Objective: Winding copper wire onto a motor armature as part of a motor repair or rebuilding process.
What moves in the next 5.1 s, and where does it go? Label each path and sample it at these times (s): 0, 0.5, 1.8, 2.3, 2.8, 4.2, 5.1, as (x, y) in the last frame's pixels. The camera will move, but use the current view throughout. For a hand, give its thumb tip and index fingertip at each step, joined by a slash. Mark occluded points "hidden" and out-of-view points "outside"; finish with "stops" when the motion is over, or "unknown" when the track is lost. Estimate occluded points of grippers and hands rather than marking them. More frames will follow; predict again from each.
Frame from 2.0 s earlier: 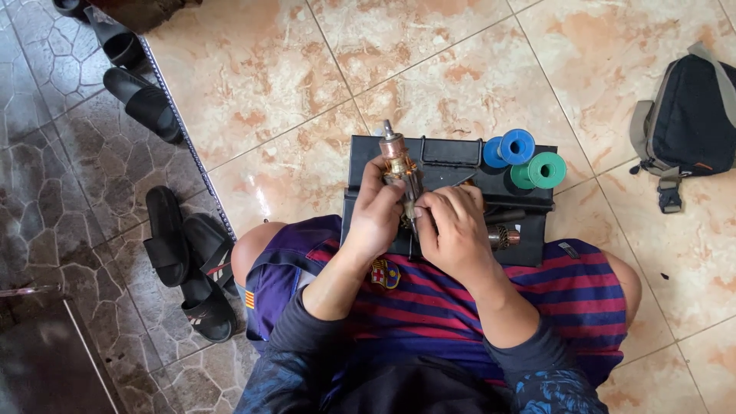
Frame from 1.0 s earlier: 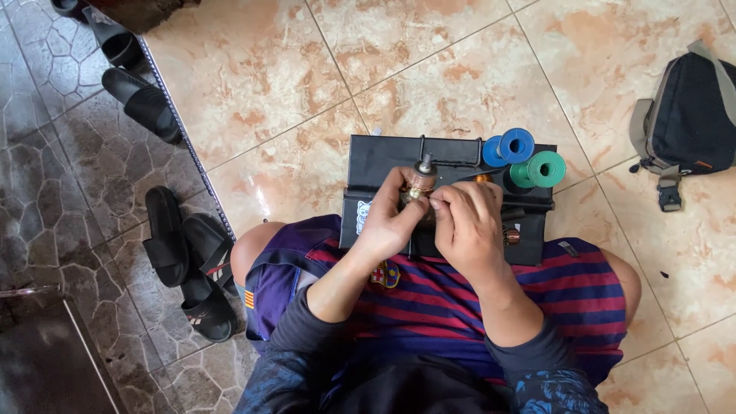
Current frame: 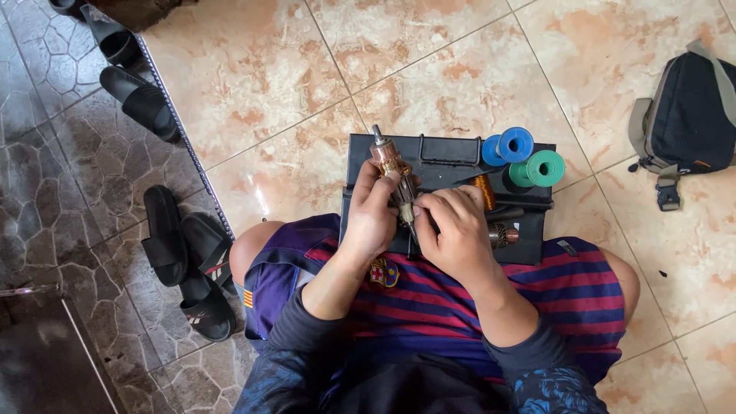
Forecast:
small motor armature with copper windings: (396, 179) (408, 184) (413, 194) (402, 184) (398, 176) (421, 194) (398, 182)
dark blue spool of copper wire: (483, 193) (471, 192) (484, 188) (474, 194) (467, 193) (489, 186) (471, 192)
left hand: (393, 175)/(397, 161) (406, 182)/(407, 163) (417, 196)/(422, 182) (401, 181)/(405, 167) (396, 171)/(397, 159) (428, 204)/(431, 187) (394, 178)/(398, 163)
right hand: (412, 202)/(415, 203) (416, 205)/(420, 208) (429, 197)/(432, 199) (420, 201)/(420, 201) (411, 205)/(415, 206) (428, 196)/(434, 195) (414, 202)/(416, 203)

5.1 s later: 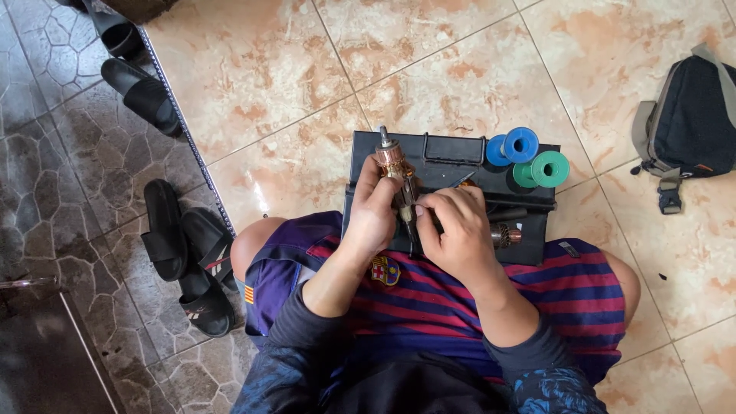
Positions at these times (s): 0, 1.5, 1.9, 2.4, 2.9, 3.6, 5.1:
small motor armature with copper windings: (399, 182) (424, 192) (421, 194) (405, 187) (396, 177) (419, 184) (410, 190)
dark blue spool of copper wire: (473, 192) (483, 186) (496, 186) (488, 189) (468, 193) (473, 192) (494, 190)
left hand: (396, 178)/(400, 163) (428, 203)/(434, 180) (428, 202)/(434, 186) (406, 184)/(410, 169) (395, 174)/(397, 157) (416, 181)/(422, 166) (414, 192)/(419, 174)
right hand: (416, 202)/(418, 203) (433, 195)/(435, 197) (431, 195)/(435, 194) (420, 198)/(422, 198) (411, 202)/(415, 205) (434, 198)/(432, 200) (425, 196)/(426, 197)

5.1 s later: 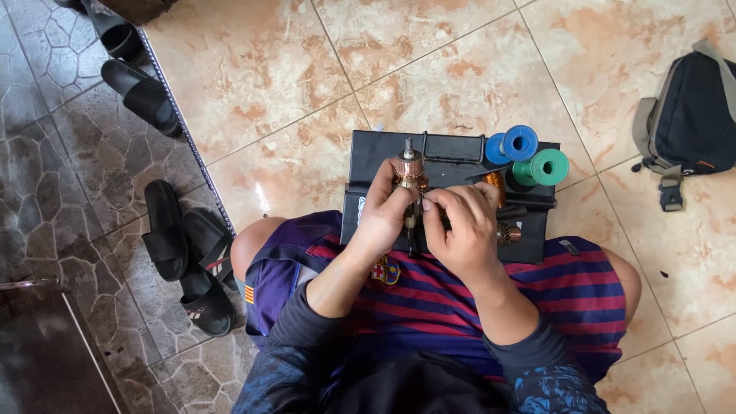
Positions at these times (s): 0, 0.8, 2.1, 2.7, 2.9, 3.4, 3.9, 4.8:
small motor armature with copper windings: (409, 190) (405, 176) (416, 181) (415, 180) (414, 179) (408, 169) (390, 167) (391, 163)
dark blue spool of copper wire: (493, 189) (472, 191) (464, 194) (464, 193) (464, 193) (466, 193) (465, 195) hidden
left hand: (413, 191)/(419, 173) (393, 187)/(402, 153) (411, 196)/(414, 148) (411, 195)/(412, 148) (412, 194)/(411, 148) (406, 183)/(405, 145) (406, 173)/(387, 144) (404, 161)/(369, 141)

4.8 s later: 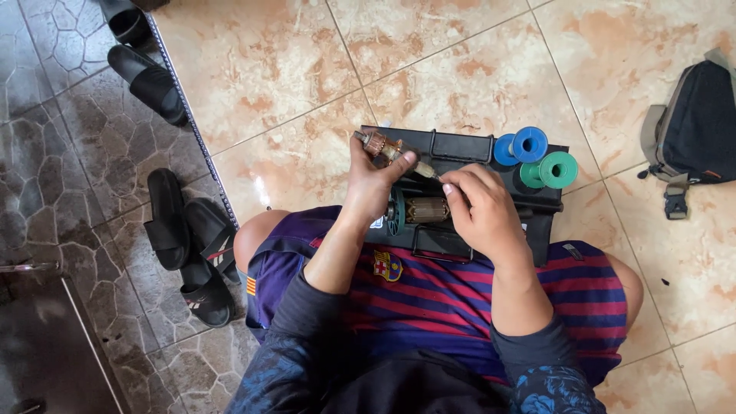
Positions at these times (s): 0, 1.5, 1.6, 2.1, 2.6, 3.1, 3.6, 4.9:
small motor armature with copper windings: (399, 155) (407, 165) (407, 170) (412, 172) (410, 169) (411, 167) (410, 174) (411, 173)
dark blue spool of copper wire: hidden hidden (488, 203) (490, 203) hidden hidden hidden (499, 191)
left hand: (412, 153)/(377, 133) (386, 156)/(380, 144) (388, 167)/(385, 153) (389, 171)/(391, 154) (382, 160)/(388, 146) (395, 159)/(403, 148) (389, 172)/(408, 158) (424, 172)/(430, 157)
right hand: (446, 184)/(440, 179) (469, 189)/(461, 190) (471, 190)/(463, 190) (473, 189)/(464, 188) (478, 186)/(469, 184) (478, 186)/(471, 182) (480, 185)/(472, 180) (489, 200)/(507, 183)

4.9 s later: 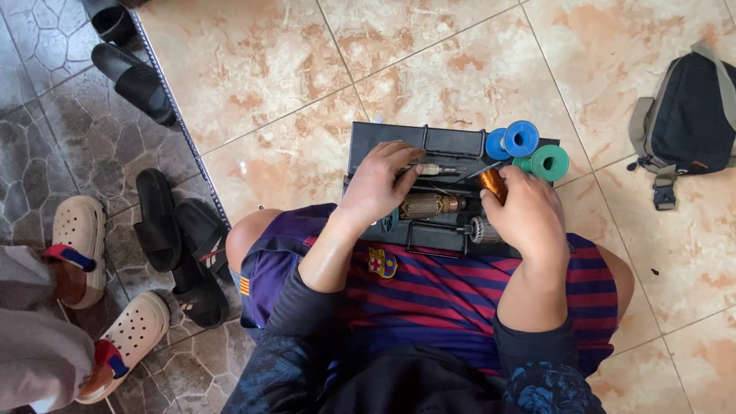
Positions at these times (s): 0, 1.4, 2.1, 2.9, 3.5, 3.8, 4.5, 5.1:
dark blue spool of copper wire: (493, 185) (411, 137) (386, 184) (359, 142) (383, 124) (394, 138) (388, 170) (373, 151)
left hand: (420, 166)/(426, 151) (411, 171)/(387, 130) (373, 162)/(400, 155) (330, 126)/(356, 102) (361, 123)/(358, 103) (404, 144)/(394, 113) (372, 146)/(392, 122) (351, 131)/(368, 109)
right hand: (484, 195)/(501, 177) (427, 199)/(422, 179) (414, 151)/(412, 155) (398, 155)/(389, 164) (441, 184)/(433, 188) (436, 188)/(428, 188) (399, 158)/(398, 160) (408, 160)/(403, 172)

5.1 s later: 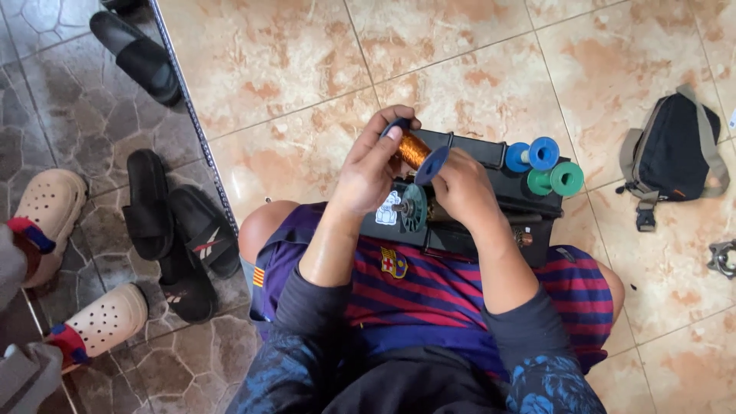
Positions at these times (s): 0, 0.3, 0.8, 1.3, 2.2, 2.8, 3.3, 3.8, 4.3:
dark blue spool of copper wire: (413, 149) (405, 137) (431, 145) (434, 159) (417, 157) (430, 172) (421, 143) (422, 143) (422, 151)
left hand: (395, 127)/(411, 107) (384, 119)/(396, 98) (441, 147)/(446, 121) (417, 138)/(431, 121) (428, 146)/(434, 125) (421, 146)/(435, 137) (399, 122)/(407, 109) (398, 124)/(406, 111) (395, 129)/(403, 114)
right hand: (434, 162)/(426, 173) (439, 180)/(437, 183) (463, 187)/(455, 189) (449, 153)/(438, 166) (466, 177)/(457, 182) (442, 158)/(433, 166) (441, 161)/(421, 161) (439, 158)/(425, 163) (449, 168)/(428, 170)

